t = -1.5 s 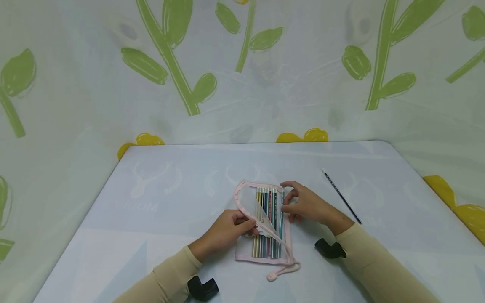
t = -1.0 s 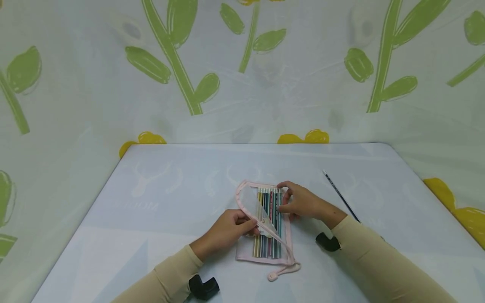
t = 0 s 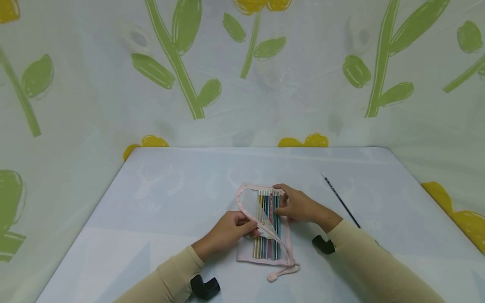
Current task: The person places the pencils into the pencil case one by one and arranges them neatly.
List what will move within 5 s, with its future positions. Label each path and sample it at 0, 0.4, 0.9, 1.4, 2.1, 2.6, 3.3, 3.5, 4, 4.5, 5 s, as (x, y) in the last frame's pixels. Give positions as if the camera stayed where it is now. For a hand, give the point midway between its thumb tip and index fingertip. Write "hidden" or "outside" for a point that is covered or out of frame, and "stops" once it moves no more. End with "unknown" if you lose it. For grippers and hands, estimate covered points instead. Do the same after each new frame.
dark navy pencil with white eraser: (342, 202) (342, 202) (342, 202) (342, 202) (342, 202) (342, 202) (336, 192) (337, 192) (339, 200) (335, 201) (335, 202)
right hand: (272, 200) (278, 199) (295, 195) (305, 191) (316, 188) (322, 187) (328, 187) (329, 187) stops

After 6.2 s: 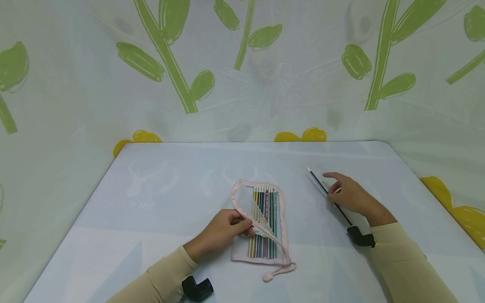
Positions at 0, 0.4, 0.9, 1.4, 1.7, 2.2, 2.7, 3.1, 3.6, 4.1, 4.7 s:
dark navy pencil with white eraser: (330, 197) (325, 196) (322, 195) (320, 193) (318, 193) (313, 190) (305, 193) (302, 194) (296, 196) (291, 203) (285, 206)
right hand: (324, 186) (320, 184) (318, 185) (316, 184) (315, 184) (310, 182) (304, 185) (301, 188) (295, 190) (289, 195) (284, 197)

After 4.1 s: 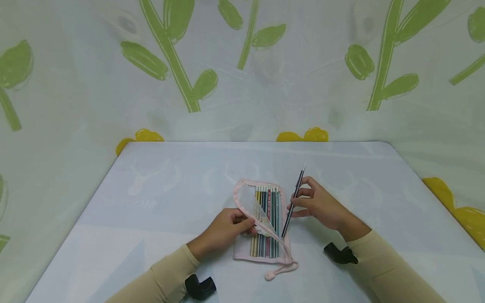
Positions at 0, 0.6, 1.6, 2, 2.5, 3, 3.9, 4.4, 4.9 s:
dark navy pencil with white eraser: (293, 202) (287, 206) (279, 212) (277, 215) (277, 218) (276, 221) (276, 221) stops
right hand: (292, 195) (286, 196) (276, 204) (275, 203) (274, 207) (273, 211) (276, 220) (274, 220) (289, 217)

